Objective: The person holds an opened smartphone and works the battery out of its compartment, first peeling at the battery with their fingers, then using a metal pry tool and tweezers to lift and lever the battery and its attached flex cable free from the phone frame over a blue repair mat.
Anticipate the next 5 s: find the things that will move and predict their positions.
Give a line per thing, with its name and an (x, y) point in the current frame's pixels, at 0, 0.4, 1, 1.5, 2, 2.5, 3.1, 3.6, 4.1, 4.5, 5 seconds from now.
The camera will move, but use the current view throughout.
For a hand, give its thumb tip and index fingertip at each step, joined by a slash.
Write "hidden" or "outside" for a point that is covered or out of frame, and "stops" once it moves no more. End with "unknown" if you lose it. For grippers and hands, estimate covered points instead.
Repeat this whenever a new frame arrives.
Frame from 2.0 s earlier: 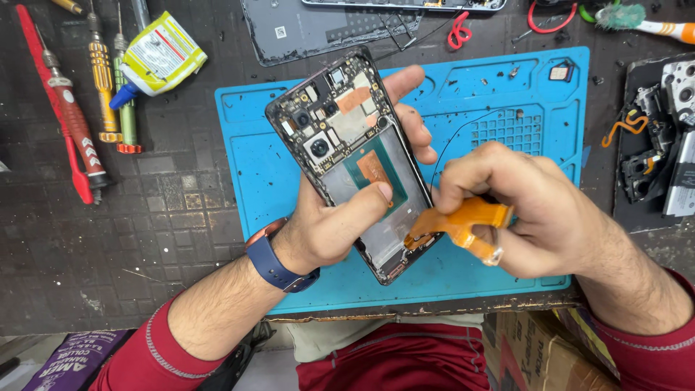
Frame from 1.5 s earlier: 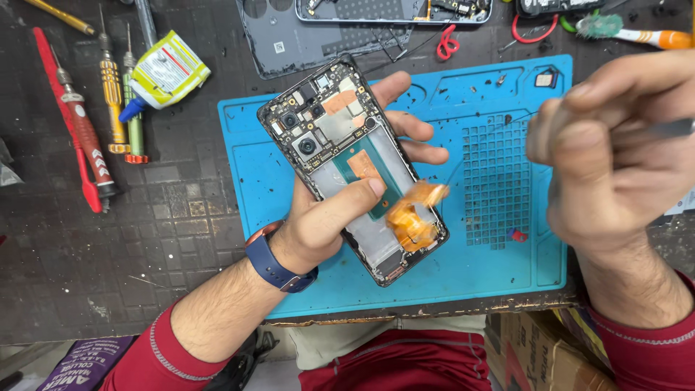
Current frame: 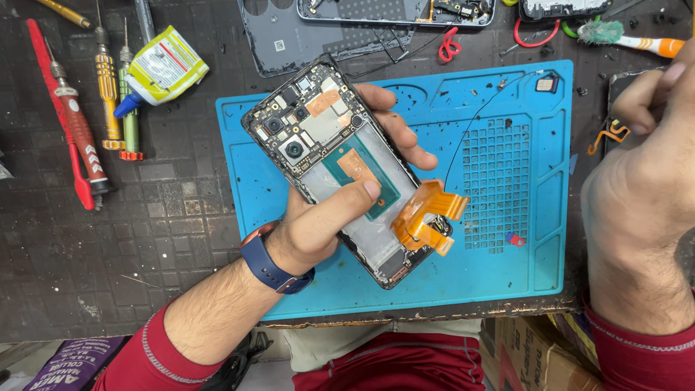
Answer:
opened smartphone with orange flex cable: (345, 172) (357, 172) (383, 174) (386, 182) (396, 194) (399, 188) (395, 187) stops
metal tweezers: hidden hidden (676, 50) (661, 51) (485, 175) (473, 174) (571, 97) (600, 83) (626, 72) (645, 63) (651, 35)
left hand: (372, 188)/(382, 111) (383, 182)/(399, 92) (338, 116)/(437, 113) (341, 126)/(445, 129) (348, 139)/(440, 149) (342, 135)/(434, 130) (342, 121)/(443, 129) (378, 176)/(431, 122) (374, 193)/(431, 119) (380, 186)/(432, 122) (381, 186)/(432, 124)
right hand: (693, 90)/(643, 110) (693, 80)/(635, 114) (638, 64)/(610, 57) (605, 69)/(589, 69) (459, 171)/(446, 137) (456, 179)/(461, 170) (536, 97)/(542, 107) (685, 52)/(653, 73) (689, 44)/(612, 99) (688, 52)/(629, 76) (668, 44)/(623, 53)

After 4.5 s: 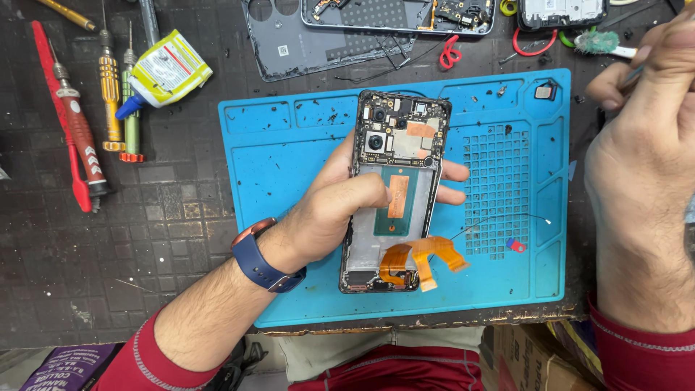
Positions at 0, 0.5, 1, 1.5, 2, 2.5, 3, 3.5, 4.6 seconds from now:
opened smartphone with orange flex cable: (394, 190) (395, 191) (397, 193) (399, 197) (396, 201) (395, 202) (394, 203) (396, 200) (372, 175)
metal tweezers: (641, 72) (646, 44) (631, 43) (619, 43) (587, 92) (577, 103) (575, 102) (575, 94) (599, 97)
left hand: (383, 189)/(434, 126) (383, 188)/(434, 128) (387, 192)/(439, 134) (390, 197)/(443, 141) (388, 195)/(442, 148) (394, 187)/(445, 155) (395, 191)/(445, 157) (396, 188)/(446, 152) (360, 161)/(407, 107)
right hand: (682, 61)/(625, 85) (663, 53)/(620, 62) (652, 63)/(614, 67) (627, 55)/(627, 45) (526, 116)/(571, 91) (502, 119)/(548, 97) (502, 121)/(551, 94) (517, 116)/(561, 88) (587, 91)/(581, 89)

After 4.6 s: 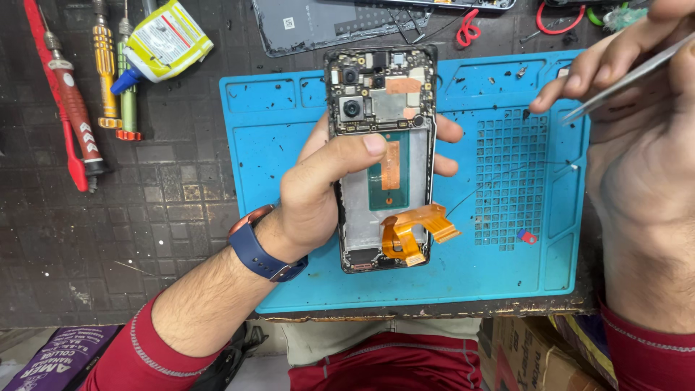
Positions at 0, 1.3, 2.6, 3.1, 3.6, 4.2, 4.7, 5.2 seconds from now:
opened smartphone with orange flex cable: (382, 157) (371, 152) (354, 153) (339, 148) (345, 160) (366, 169) stops
metal tweezers: (635, 76) (439, 237) (459, 224) (486, 213) (544, 229) (622, 250) (589, 257) (580, 281)
left hand: (371, 142)/(422, 85) (387, 152)/(393, 97) (375, 154)/(380, 89) (366, 146)/(339, 61) (387, 173)/(344, 96) (426, 206)/(363, 92) (428, 214)/(363, 97) (432, 220)/(356, 100)
right hand: (622, 70)/(614, 68) (448, 252)/(428, 210) (442, 240)/(431, 176) (491, 185)/(474, 146) (580, 132)/(614, 94) (594, 253)/(604, 235) (519, 234)/(569, 239) (503, 234)/(561, 251)

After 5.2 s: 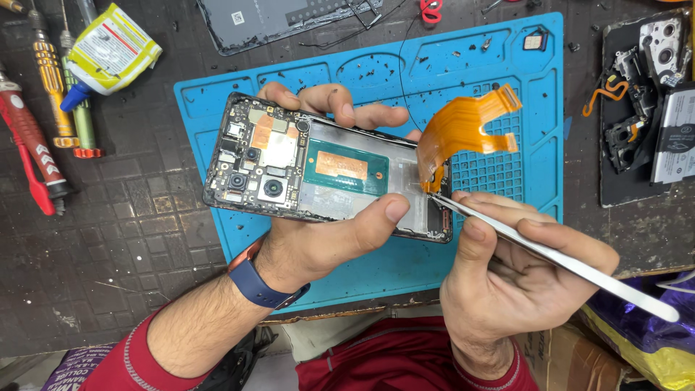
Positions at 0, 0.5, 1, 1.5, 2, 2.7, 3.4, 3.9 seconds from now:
opened smartphone with orange flex cable: (328, 166) (328, 169) (328, 169) (326, 170) (324, 177) (319, 219) (286, 164) (307, 173)
metal tweezers: (554, 256) (523, 282) (516, 274) (523, 271) (552, 259) (539, 269) (440, 227) (434, 243)
left hand: (398, 209)/(306, 93) (384, 200)/(313, 119) (379, 193)/(306, 120) (380, 194)/(305, 118) (390, 206)/(301, 135) (420, 254)/(310, 168) (284, 178)/(339, 67) (311, 178)/(358, 78)
right hand: (475, 216)/(535, 227) (463, 227)/(520, 249) (459, 226)/(513, 252) (469, 226)/(522, 247) (504, 219)/(547, 235) (487, 227)/(537, 242) (396, 279)/(393, 189) (407, 266)/(405, 233)

